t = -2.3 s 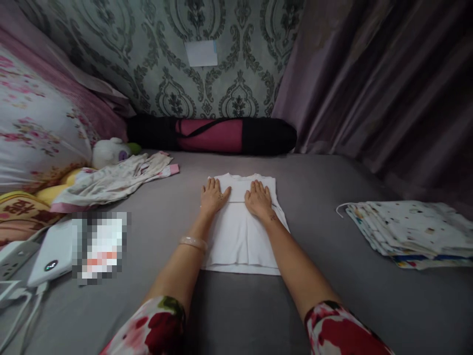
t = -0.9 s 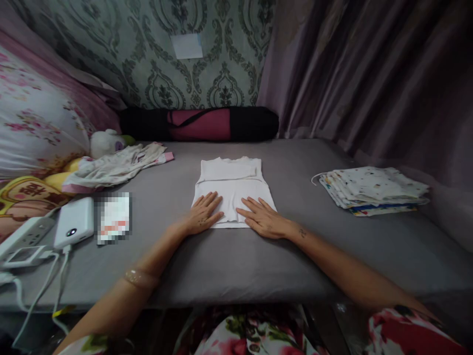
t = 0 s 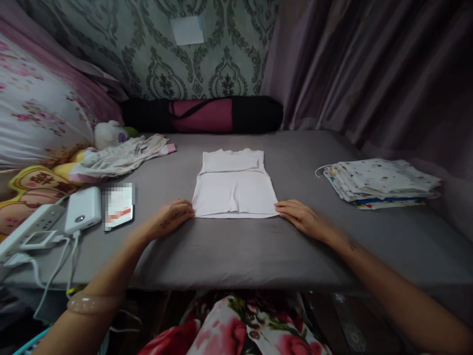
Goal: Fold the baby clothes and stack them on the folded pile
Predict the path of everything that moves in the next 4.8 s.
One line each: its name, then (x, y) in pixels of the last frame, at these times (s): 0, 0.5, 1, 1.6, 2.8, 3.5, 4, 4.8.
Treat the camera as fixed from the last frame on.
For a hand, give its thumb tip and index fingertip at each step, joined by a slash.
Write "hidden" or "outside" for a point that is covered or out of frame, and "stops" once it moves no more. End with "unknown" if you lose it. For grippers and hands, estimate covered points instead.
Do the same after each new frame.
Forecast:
white baby shirt: (234, 184) (233, 184) (234, 183) (234, 183) (234, 169) (235, 165) stops
left hand: (194, 214)/(196, 216) (198, 206)/(193, 211) (215, 197)/(216, 186) (205, 211)/(214, 200) (196, 180)/(196, 185) (204, 154)/(207, 157) (207, 151)/(209, 151) (205, 153)/(204, 153)
right hand: (282, 215)/(272, 213) (265, 201)/(269, 206) (231, 197)/(228, 184) (264, 217)/(253, 210) (279, 184)/(273, 186) (267, 155)/(266, 155) (266, 152)/(266, 153) unknown

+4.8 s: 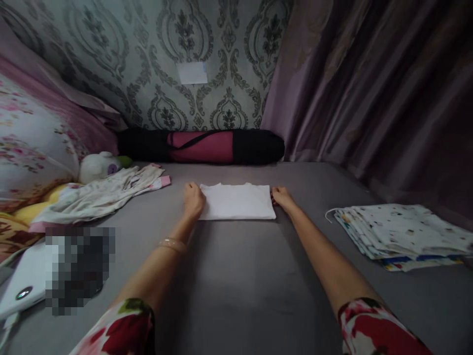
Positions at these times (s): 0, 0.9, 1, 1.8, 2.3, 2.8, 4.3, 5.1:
left hand: (201, 190)/(200, 189) (224, 197)/(218, 188) (223, 197)/(217, 189) (211, 197)/(206, 190) (230, 205)/(225, 195) (213, 204)/(210, 197) (220, 192)/(214, 185) (233, 199)/(232, 191)

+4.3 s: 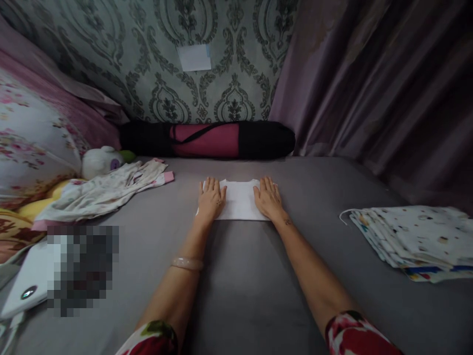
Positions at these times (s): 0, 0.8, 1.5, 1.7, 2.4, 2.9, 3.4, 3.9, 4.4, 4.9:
left hand: (225, 189)/(218, 182) (239, 198)/(238, 189) (235, 191)/(232, 183) (235, 194)/(232, 186) (223, 193)/(218, 186) (214, 191)/(210, 186) (203, 192)/(205, 187) (205, 195)/(206, 188) (203, 192)/(200, 185) (199, 189)/(197, 183)
right hand: (255, 189)/(261, 181) (244, 197)/(246, 187) (240, 195)/(240, 184) (240, 196)/(241, 186) (250, 194)/(254, 184) (261, 190)/(266, 183) (249, 192)/(252, 184) (231, 192)/(235, 183) (221, 193)/(226, 184) (205, 195)/(209, 184)

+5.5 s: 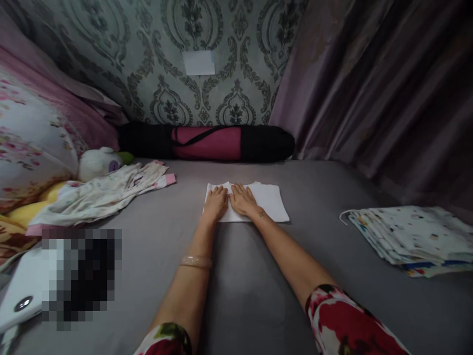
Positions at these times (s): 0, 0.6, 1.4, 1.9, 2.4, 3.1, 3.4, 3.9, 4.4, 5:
white baby shirt: (245, 202) (245, 202) (245, 202) (244, 202) (244, 202) (255, 199) (255, 196) (252, 226) (251, 222) (251, 222)
left hand: (228, 195)/(229, 190) (229, 194)/(224, 188) (222, 192)/(220, 190) (214, 190)/(217, 188) (217, 191)/(217, 189) (212, 178)/(213, 179) (207, 181)/(214, 178) (199, 245)/(217, 236) (241, 215)/(243, 207) (231, 210)/(223, 199)
right hand: (232, 194)/(233, 186) (251, 194)/(257, 185) (263, 191)/(266, 189) (267, 191)/(264, 185) (269, 189)/(266, 186) (288, 184)/(286, 182) (298, 187)/(290, 185) (302, 243)/(285, 239) (248, 217)/(244, 205) (263, 213)/(263, 201)

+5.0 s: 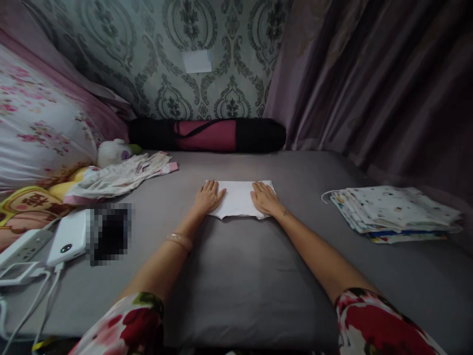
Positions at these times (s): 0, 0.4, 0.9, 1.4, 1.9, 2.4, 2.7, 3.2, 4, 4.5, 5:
left hand: (225, 190)/(218, 183) (224, 190)/(217, 183) (223, 189)/(217, 183) (226, 188)/(221, 179) (233, 192)/(230, 184) (238, 197)/(237, 189) (218, 184)/(222, 176) (203, 183)/(207, 175) (192, 184)/(196, 177) (199, 182)/(203, 174) (225, 191)/(226, 186)
right hand: (252, 193)/(254, 184) (260, 191)/(264, 183) (255, 190)/(259, 183) (254, 187)/(256, 179) (247, 191)/(250, 182) (243, 196)/(244, 186) (233, 195)/(236, 184) (224, 194)/(229, 184) (207, 193)/(212, 183) (205, 193)/(207, 182) (230, 190)/(234, 182)

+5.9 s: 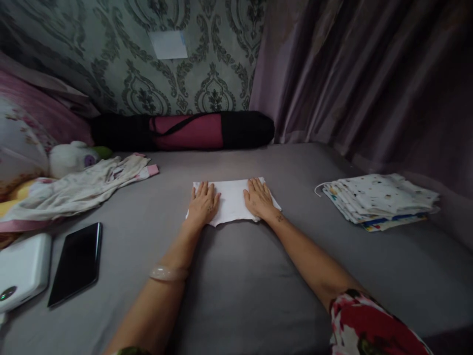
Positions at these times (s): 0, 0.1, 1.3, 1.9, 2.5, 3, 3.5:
white baby shirt: (233, 201) (233, 201) (233, 201) (233, 200) (229, 203) (246, 200) (362, 182)
left hand: (218, 194)/(213, 185) (217, 193)/(211, 185) (216, 194)/(211, 183) (198, 191)/(190, 196) (203, 197)/(194, 201) (226, 183)/(221, 184) (337, 170)/(334, 166)
right hand: (246, 191)/(250, 180) (247, 191)/(252, 180) (226, 210)/(226, 193) (268, 182)/(269, 186) (263, 197)/(264, 193) (274, 193)/(271, 187) (416, 174)/(409, 168)

